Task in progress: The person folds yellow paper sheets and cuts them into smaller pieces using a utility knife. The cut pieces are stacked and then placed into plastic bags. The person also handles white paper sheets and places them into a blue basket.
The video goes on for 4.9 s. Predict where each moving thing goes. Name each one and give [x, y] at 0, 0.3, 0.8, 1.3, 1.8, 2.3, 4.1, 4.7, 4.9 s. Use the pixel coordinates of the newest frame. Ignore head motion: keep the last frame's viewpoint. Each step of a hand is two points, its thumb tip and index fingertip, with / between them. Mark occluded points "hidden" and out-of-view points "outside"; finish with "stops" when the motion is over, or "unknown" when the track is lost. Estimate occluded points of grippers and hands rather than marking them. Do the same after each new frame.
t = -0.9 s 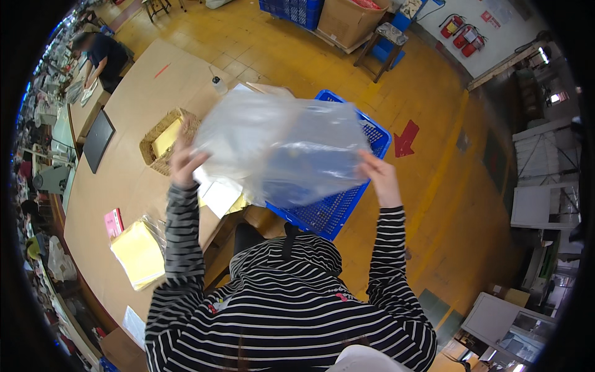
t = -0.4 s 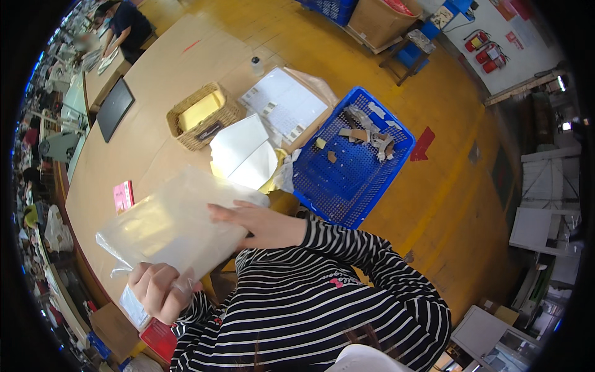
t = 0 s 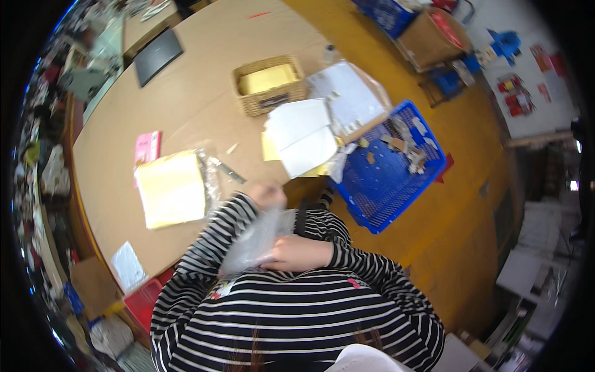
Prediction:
clear empty plastic bag: [255, 242] [216, 246] [156, 239] [216, 237] [248, 186] [211, 190] [180, 187] [191, 174] [184, 177]
bunch of white and yellow paper sheets: [301, 137] [301, 137] [301, 137] [301, 137] [301, 137] [301, 137] [301, 137] [302, 145] [286, 160]
left hand: [281, 200]/[280, 189] [266, 202]/[269, 197] [153, 250]/[150, 249] [241, 221]/[239, 220] [230, 187]/[222, 176] [203, 209]/[191, 185] [198, 190]/[184, 181] [221, 205]/[211, 184] [233, 192]/[241, 175]
right hand: [268, 268]/[262, 264] [247, 243]/[249, 235] [239, 245]/[219, 215] [240, 245]/[221, 210] [286, 182]/[288, 170] [242, 181]/[240, 175] [254, 164]/[255, 164] [315, 141]/[338, 134] [303, 160]/[318, 152]

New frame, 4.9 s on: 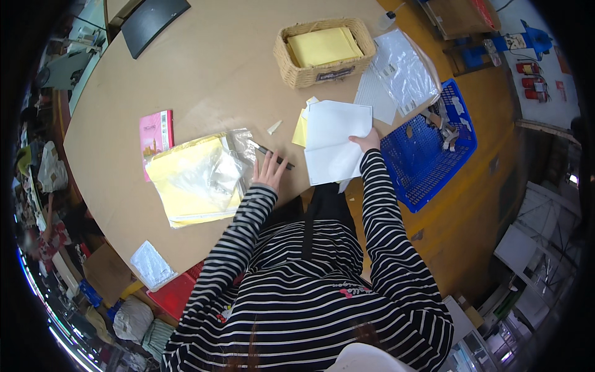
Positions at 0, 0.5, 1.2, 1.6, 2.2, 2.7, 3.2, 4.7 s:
clear empty plastic bag: [216, 173] [216, 173] [215, 163] [211, 166] [256, 185] [404, 245] [437, 277] [431, 346]
bagged stack of yellow sheets: [195, 179] [195, 179] [191, 177] [187, 175] [236, 183] [396, 231] [435, 271] [432, 344]
dark utility knife: [274, 156] [314, 166] [240, 176] [227, 183] [222, 207] [396, 249] [452, 264] [438, 341]
bunch of white and yellow paper sheets: [336, 141] [361, 163] [305, 129] [337, 149] [422, 218] [429, 271] [417, 320] [394, 358]
left hand: [274, 178]/[283, 159] [305, 170]/[302, 165] [246, 184]/[228, 179] [228, 186]/[223, 186] [223, 216]/[218, 216] [389, 253]/[390, 251] [445, 266]/[447, 263] [439, 339]/[439, 338]
right hand: [350, 138]/[364, 129] [375, 172]/[377, 163] [312, 133]/[323, 125] [339, 155]/[346, 148] [402, 225]/[404, 219] [409, 266]/[408, 261] [400, 313]/[401, 310] [388, 352]/[387, 350]

